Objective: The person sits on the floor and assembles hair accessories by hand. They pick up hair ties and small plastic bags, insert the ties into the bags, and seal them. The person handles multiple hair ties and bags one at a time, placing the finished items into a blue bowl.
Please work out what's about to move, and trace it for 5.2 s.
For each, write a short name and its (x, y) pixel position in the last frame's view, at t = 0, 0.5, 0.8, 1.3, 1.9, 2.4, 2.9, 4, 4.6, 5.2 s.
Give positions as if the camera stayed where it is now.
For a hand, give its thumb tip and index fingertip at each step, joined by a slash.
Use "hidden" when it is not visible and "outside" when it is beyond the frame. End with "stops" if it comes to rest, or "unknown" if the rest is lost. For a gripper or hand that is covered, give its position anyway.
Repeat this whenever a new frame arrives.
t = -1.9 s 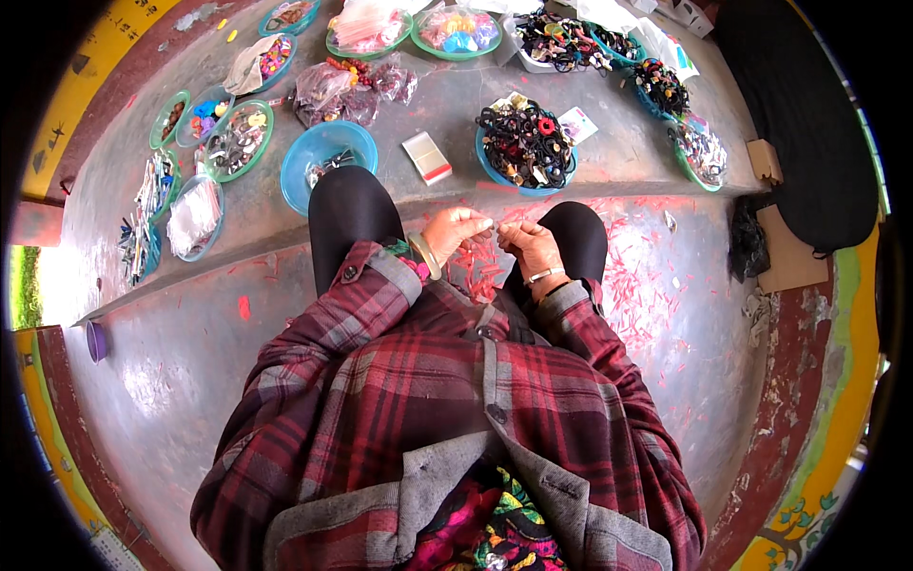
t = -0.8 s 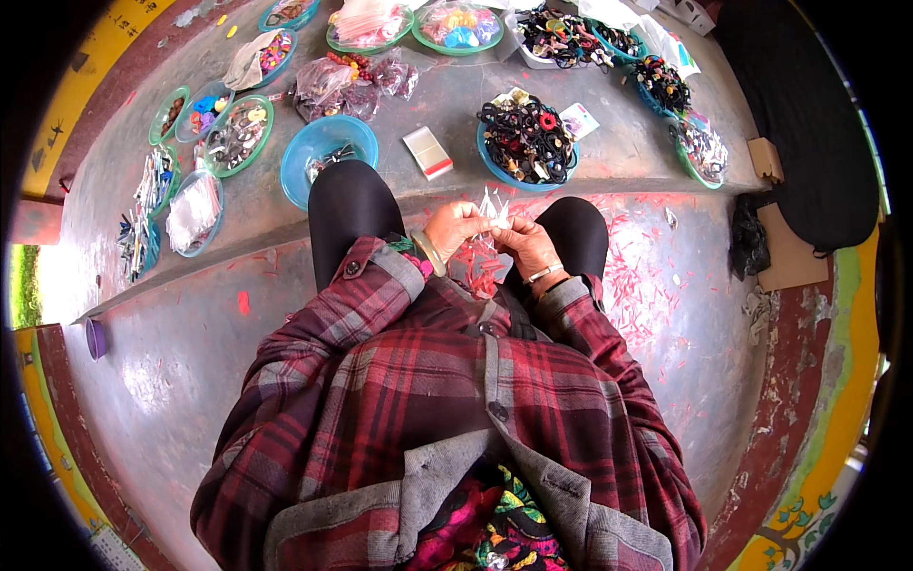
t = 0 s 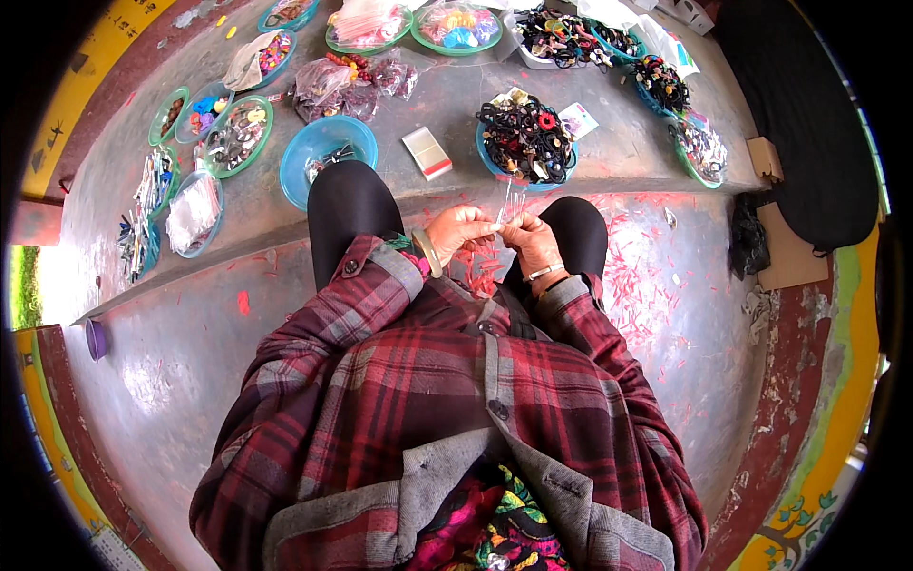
small clear zip bag with red strip: (508, 206) (503, 210) (495, 223) (486, 202) (492, 228) (488, 235) (485, 241) (486, 231) (482, 240) (488, 235)
left hand: (493, 226)/(494, 227) (486, 221)/(485, 226) (486, 222)/(486, 225) (487, 216)/(493, 220) (482, 217)/(487, 220) (482, 214)/(489, 217) (481, 211)/(487, 215) (474, 212)/(475, 214) (483, 234)/(482, 229) (481, 230)/(484, 230)
right hand: (502, 227)/(512, 232) (512, 216)/(509, 219) (507, 220)/(509, 226) (487, 232)/(496, 226) (506, 220)/(504, 225) (502, 225)/(506, 231) (498, 227)/(507, 234) (503, 227)/(504, 214) (497, 234)/(493, 220) (504, 224)/(504, 223)

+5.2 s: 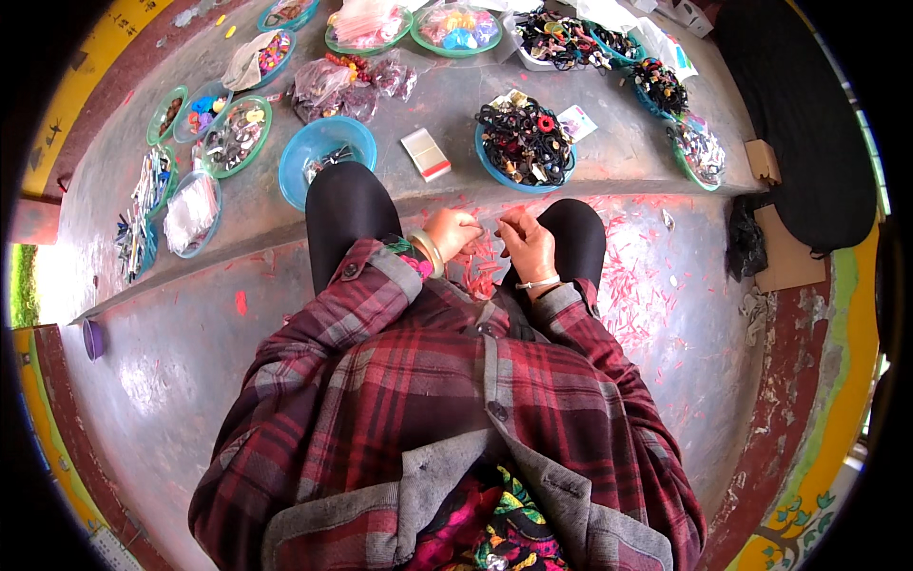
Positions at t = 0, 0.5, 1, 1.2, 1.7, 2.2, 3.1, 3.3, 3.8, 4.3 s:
small clear zip bag with red strip: (486, 237) (485, 243) (483, 242) (479, 242) (491, 228) (473, 227) (468, 215) (471, 215) (476, 219) (479, 220)
left hand: (480, 232)/(482, 232) (481, 221)/(491, 223) (481, 226)/(489, 223) (478, 238)/(489, 232) (478, 227)/(488, 222) (474, 215)/(482, 210) (465, 206)/(470, 206) (466, 209)/(470, 208) stops
right hand: (502, 226)/(503, 225) (504, 228)/(494, 236) (501, 236)/(487, 231) (494, 242)/(484, 236) (508, 229)/(503, 225) (486, 231)/(481, 209) (562, 173)/(564, 169) (555, 176)/(559, 170) (564, 163)/(568, 162) (559, 121)/(566, 127)

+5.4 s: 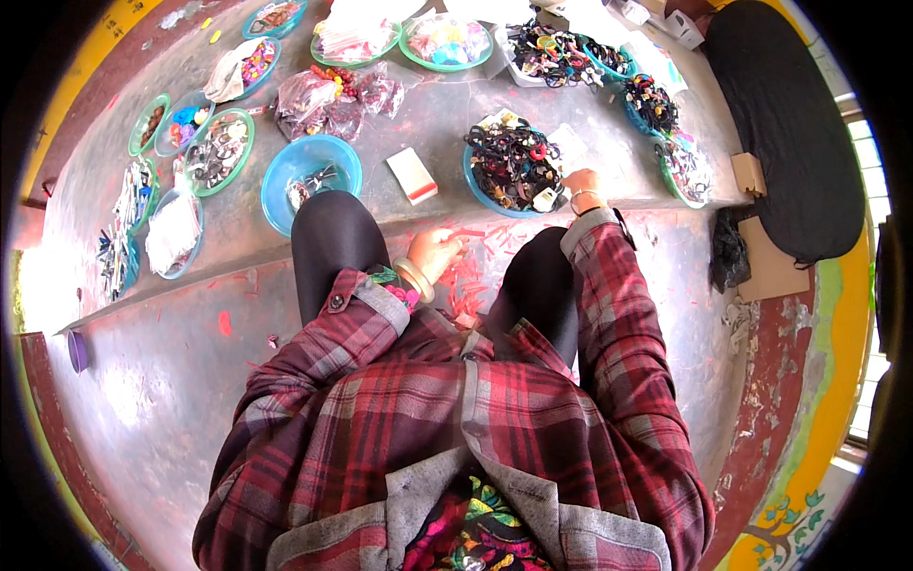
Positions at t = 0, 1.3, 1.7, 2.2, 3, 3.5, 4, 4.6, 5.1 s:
small clear zip bag with red strip: (466, 247) (462, 245) (459, 240) (461, 239) (459, 240) (455, 236) (445, 236) (438, 238) (441, 225)
black hair tie with bead and cream tag: (539, 197) (550, 187) (543, 204) (535, 228) (503, 249) (484, 251) (465, 238) (458, 253) (456, 244)
left hand: (460, 238)/(466, 239) (455, 237)/(460, 236) (453, 231)/(459, 231) (452, 228)/(458, 228) (452, 230)/(459, 230) (451, 227)/(459, 227) (449, 228)/(459, 231) (449, 226)/(456, 229) (439, 217)/(448, 216)
right hand: (560, 176)/(572, 181) (566, 190)/(561, 167) (563, 203)/(563, 182) (565, 217)/(554, 215) (532, 230)/(520, 225) (509, 234)/(498, 231) (488, 238)/(489, 234) (466, 259)/(468, 235) (469, 262)/(473, 233)

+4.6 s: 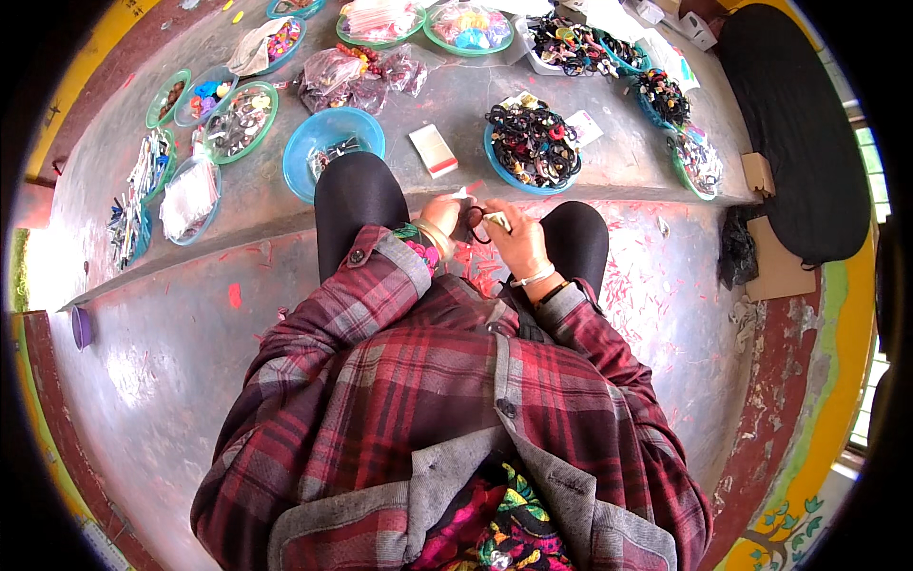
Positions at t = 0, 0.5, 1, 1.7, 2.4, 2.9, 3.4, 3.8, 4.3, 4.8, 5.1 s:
small clear zip bag with red strip: (459, 207) (463, 194) (466, 206) (472, 211) (480, 225) (484, 230) (484, 241) stops
black hair tie with bead and cream tag: (479, 221) (478, 211) (476, 217) (515, 209) (503, 212) (505, 218) (498, 230) (494, 232) (492, 232) (488, 238) (485, 240)
left hand: (470, 197)/(477, 199) (462, 186)/(470, 186) (477, 199)/(483, 200) (475, 199)/(482, 198) (480, 215)/(487, 217) (487, 213)/(494, 217) (491, 215)/(497, 220) stops
right hand: (487, 225)/(491, 202) (491, 228)/(496, 198) (484, 237)/(479, 217) (525, 206)/(524, 203) (511, 213)/(509, 203) (514, 219)/(510, 215) (506, 228)/(506, 224) (504, 221)/(507, 215) (504, 226)/(506, 216) (504, 230)/(501, 223) (500, 235)/(501, 228)

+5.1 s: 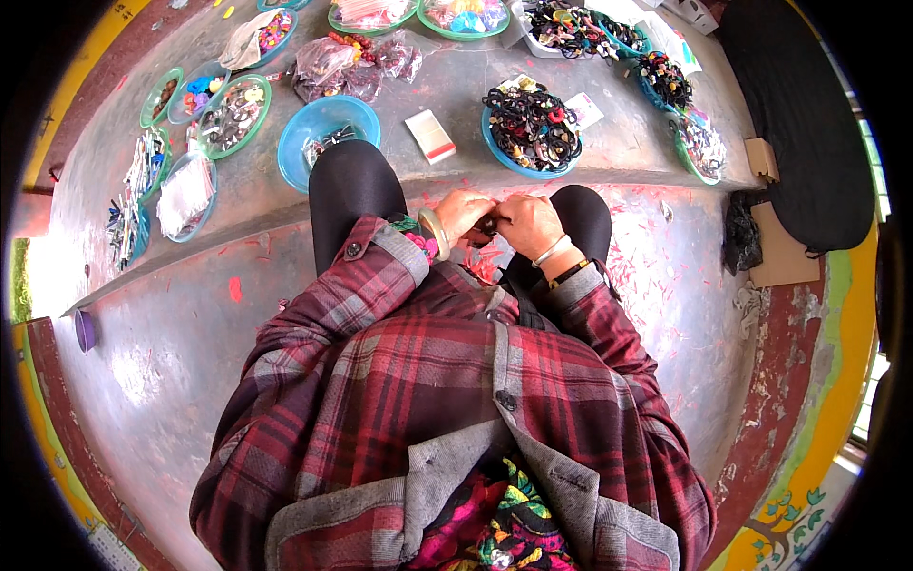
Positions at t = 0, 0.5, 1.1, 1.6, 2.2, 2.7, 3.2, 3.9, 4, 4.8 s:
small clear zip bag with red strip: (479, 233) (480, 233) (480, 220) (481, 228) (481, 231) (481, 233) (477, 232) (487, 216) (493, 212) (490, 220)
left hand: (492, 200)/(500, 208) (489, 196)/(500, 202) (478, 178)/(493, 182) (485, 191)/(495, 196) (495, 200)/(505, 201) (493, 198)/(503, 200) (485, 194)/(494, 194) (476, 174)/(480, 169) (474, 187)/(475, 178) (485, 227)/(490, 217)
right hand: (500, 220)/(500, 213) (501, 212)/(502, 208) (532, 189)/(530, 179) (517, 202)/(517, 197) (507, 213)/(503, 208) (512, 210)/(509, 203) (498, 215)/(500, 206) (515, 200)/(517, 199) (522, 197)/(524, 197) (518, 204)/(521, 204)

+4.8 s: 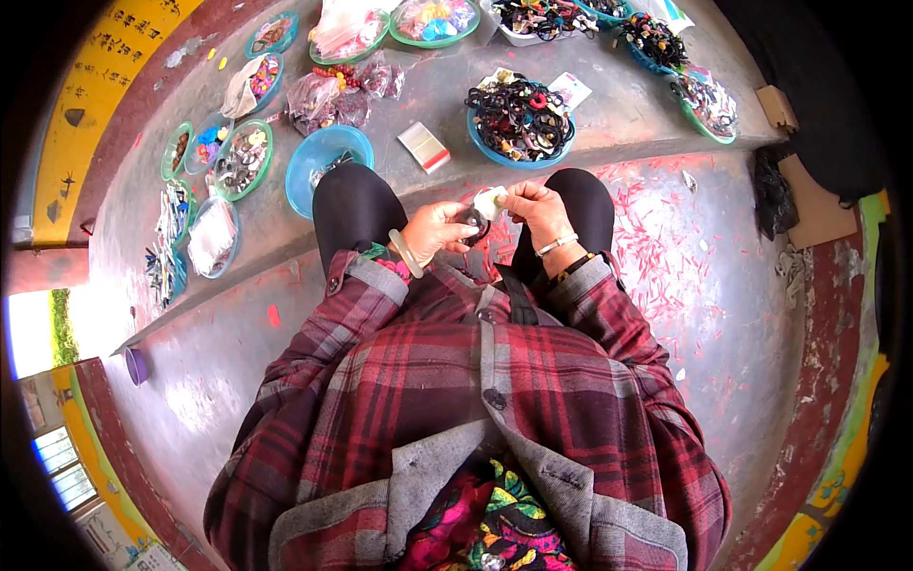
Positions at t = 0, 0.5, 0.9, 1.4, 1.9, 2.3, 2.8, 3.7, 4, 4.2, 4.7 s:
small clear zip bag with red strip: (478, 220) (477, 227) (470, 243) (439, 228) (407, 256) (400, 262) (402, 263) (402, 263) (402, 265) (402, 268) (396, 271)
black hair tie with bead and cream tag: (476, 221) (475, 229) (468, 245) (437, 233) (407, 260) (399, 267) (403, 268) (403, 271) (403, 273) stops
left hand: (473, 228)/(479, 216) (472, 222)/(479, 215) (471, 222)/(480, 231) (431, 205)/(445, 200) (398, 255)/(409, 235) (386, 238)/(403, 241) (391, 238)/(404, 238) (387, 238)/(400, 237) (388, 239)/(402, 240) (387, 239)/(401, 239) (382, 233)/(399, 236)
right hand: (502, 199)/(506, 198) (500, 208)/(502, 207) (494, 222)/(496, 219) (462, 201)/(463, 198) (416, 233)/(415, 230) (413, 239)/(413, 237) (417, 236)/(415, 235) (417, 232)/(412, 229) (417, 236)/(409, 235) (411, 241)/(408, 242) (414, 255)/(410, 245)

